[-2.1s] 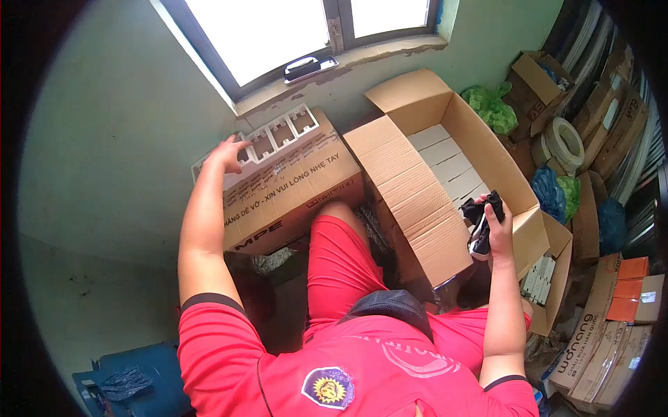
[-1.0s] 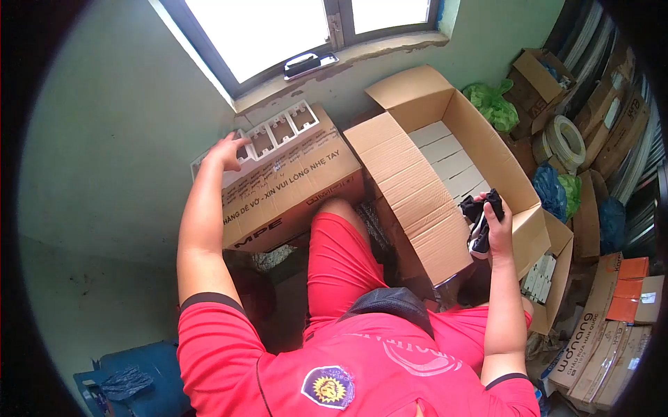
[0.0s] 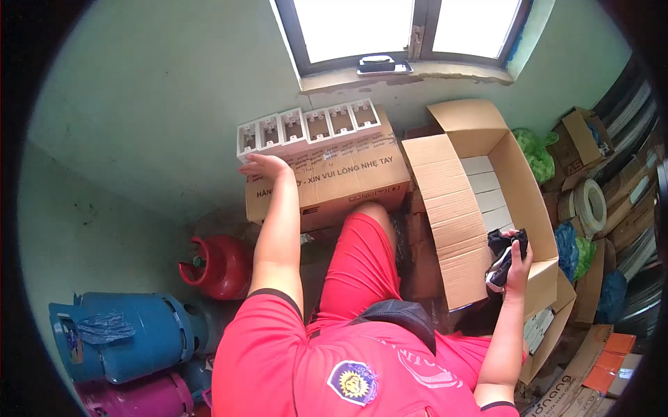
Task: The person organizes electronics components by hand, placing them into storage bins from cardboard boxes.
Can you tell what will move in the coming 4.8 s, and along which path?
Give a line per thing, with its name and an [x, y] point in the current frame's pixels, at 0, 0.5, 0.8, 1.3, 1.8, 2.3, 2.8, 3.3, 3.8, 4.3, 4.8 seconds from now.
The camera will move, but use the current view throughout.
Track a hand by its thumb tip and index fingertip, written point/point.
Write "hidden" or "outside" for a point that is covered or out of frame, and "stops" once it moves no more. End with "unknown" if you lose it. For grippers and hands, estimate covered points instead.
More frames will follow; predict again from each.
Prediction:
black cloth with white stripe: [504, 257] [505, 257] [505, 255] [504, 255] [504, 256] [561, 275] [570, 298] [573, 287] [581, 282] [543, 273] [558, 285]
white plastic electrical box: hidden hidden hidden hidden hidden [494, 266] [494, 266] [513, 261] [540, 254] [529, 260] [508, 275]
left hand: [246, 155]/[239, 170] [243, 153]/[236, 166] [244, 150]/[237, 162] [243, 151]/[237, 162] [259, 159]/[254, 163] [466, 233]/[471, 219] [496, 265]/[502, 263] [486, 266]/[493, 266] [527, 257]/[559, 229] [539, 240]/[536, 229] [523, 255]/[512, 258]
right hand: [517, 240]/[512, 232] [520, 239]/[514, 233] [519, 238]/[512, 231] [519, 238]/[512, 231] [521, 237]/[516, 229] [589, 271]/[580, 254] [592, 305]/[589, 285] [594, 292]/[593, 273] [600, 295]/[600, 273] [570, 271]/[563, 245] [555, 301]/[561, 258]

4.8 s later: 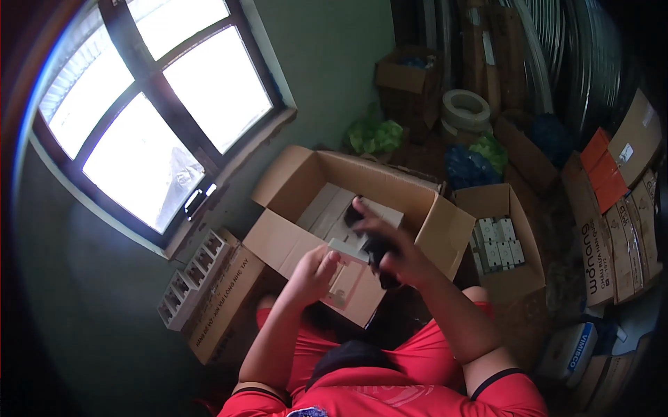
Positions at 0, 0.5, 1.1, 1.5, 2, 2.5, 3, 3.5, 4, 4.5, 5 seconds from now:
black cloth with white stripe: [376, 247] [362, 252] [348, 264] [356, 271] [358, 273] [356, 269] [365, 281] [369, 274] [372, 273] [399, 236] [375, 259]
white plastic electrical box: [343, 276] [334, 268] [333, 283] [326, 277] [328, 284] [349, 290] [335, 291] [344, 289] [352, 293] [368, 267] [345, 244]
left hand: [337, 253]/[341, 259] [339, 254]/[343, 257] [346, 265]/[340, 265] [335, 257]/[332, 262] [327, 258]/[333, 272] [360, 276]/[352, 274] [346, 271]/[339, 275] [367, 285]/[345, 278] [362, 280]/[353, 277] [344, 228]/[358, 250] [314, 215]/[336, 238]
right hand: [380, 265]/[360, 224] [348, 262]/[350, 241] [349, 278]/[331, 245] [354, 290]/[333, 250] [342, 299]/[338, 255] [353, 275]/[360, 246] [356, 262]/[362, 263] [354, 265]/[364, 259] [352, 273]/[365, 266] [396, 227]/[397, 231] [376, 233]/[376, 238]

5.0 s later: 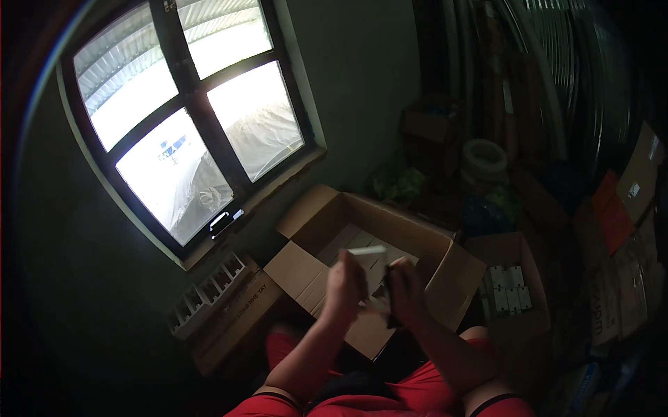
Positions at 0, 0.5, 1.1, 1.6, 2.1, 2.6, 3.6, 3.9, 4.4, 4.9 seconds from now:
black cloth with white stripe: [392, 294] [386, 301] [414, 273] [401, 283] [397, 283] [400, 304] [404, 290] [412, 289] [398, 292] [390, 289]
white plastic electrical box: [367, 278] [363, 268] [375, 274] [378, 300] [387, 303] [367, 279] [371, 281] [392, 284] [378, 274] [374, 270]
left hand: [342, 251]/[359, 273] [336, 245]/[350, 269] [338, 269]/[369, 275] [391, 310]/[377, 290] [389, 304]/[378, 292] [361, 272]/[366, 239] [364, 269]/[370, 263] [375, 265]/[380, 263] [368, 264]/[376, 268] [369, 265]/[376, 265]
right hand: [396, 272]/[395, 275] [391, 271]/[391, 276] [397, 272]/[413, 256] [385, 293]/[396, 278] [403, 271]/[402, 273] [402, 270]/[392, 270] [401, 274]/[402, 275] [415, 267]/[416, 268] [401, 280]/[407, 277] [397, 286]/[400, 257]

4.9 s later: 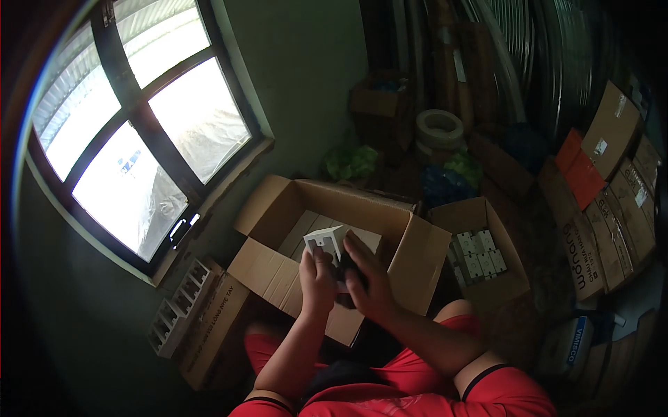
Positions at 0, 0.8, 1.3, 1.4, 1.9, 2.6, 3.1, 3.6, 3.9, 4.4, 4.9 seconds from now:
black cloth with white stripe: [348, 273] [344, 282] [333, 292] [331, 291] [367, 273] [349, 278] stops
white plastic electrical box: [329, 255] [315, 263] [309, 280] [304, 283] [194, 298] [176, 298] stops
left hand: [324, 251]/[331, 250] [326, 266]/[286, 246] [328, 306]/[296, 264] [323, 309]/[289, 261] [207, 313]/[186, 277] [185, 313]/[175, 285] stops
right hand: [354, 269]/[352, 238] [333, 273]/[333, 245] [321, 281]/[322, 264] [318, 282]/[319, 264] [355, 250]/[357, 244] [334, 264]/[338, 257] stops

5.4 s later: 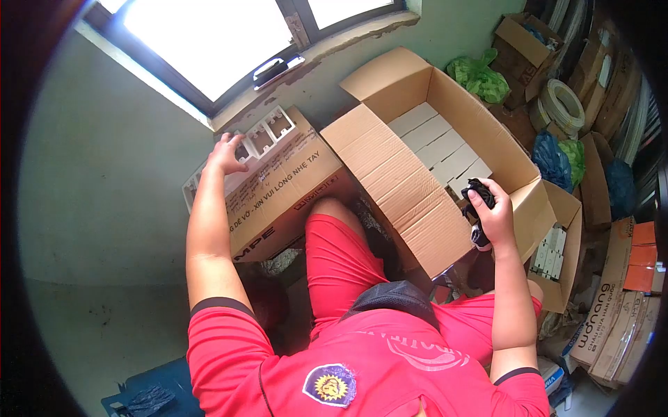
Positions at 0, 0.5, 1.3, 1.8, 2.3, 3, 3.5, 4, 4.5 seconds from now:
black cloth with white stripe: [479, 210] [484, 208] [552, 197] [551, 191] [550, 193] [556, 185] [516, 208] [550, 203] [514, 227]
white plastic electrical box: hidden hidden hidden hidden [471, 191] [525, 169] [505, 181] [492, 212] [485, 237]
left hand: [243, 172]/[243, 135] [245, 175]/[244, 136] [456, 207]/[450, 201] [439, 213]/[439, 199] [453, 201]/[465, 171] [507, 193]/[524, 149] [503, 174]/[493, 153] [494, 197]/[505, 171] [495, 229]/[501, 215]
right hand: [471, 191]/[474, 184] [479, 188]/[483, 182] [580, 181]/[569, 169] [579, 172]/[569, 164] [578, 173]/[568, 166] [565, 174]/[562, 154] [508, 200]/[509, 174] [563, 204]/[546, 170] [517, 219]/[509, 199]

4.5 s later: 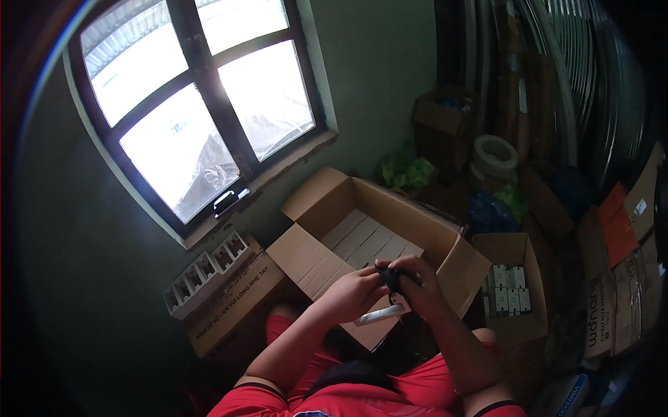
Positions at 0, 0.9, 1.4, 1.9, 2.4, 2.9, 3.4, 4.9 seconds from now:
black cloth with white stripe: [398, 284] [376, 289] [378, 296] [388, 297] [390, 298] [382, 295] [403, 280] [396, 303]
white plastic electrical box: [378, 299] [357, 298] [351, 298] [358, 301] [360, 302] [352, 288] [369, 301] [361, 302]
left hand: [383, 290]/[389, 278] [361, 283]/[361, 279] [352, 278]/[358, 275] [353, 272]/[361, 284] [362, 276]/[365, 282] [358, 269]/[358, 254] [376, 288]/[378, 274] [366, 288]/[368, 271]
right hand: [398, 277]/[386, 264] [365, 318]/[366, 260] [366, 317]/[362, 269] [369, 309]/[372, 276] [372, 313]/[373, 276] [373, 306]/[371, 268] [387, 283]/[394, 258] [388, 291]/[392, 282]

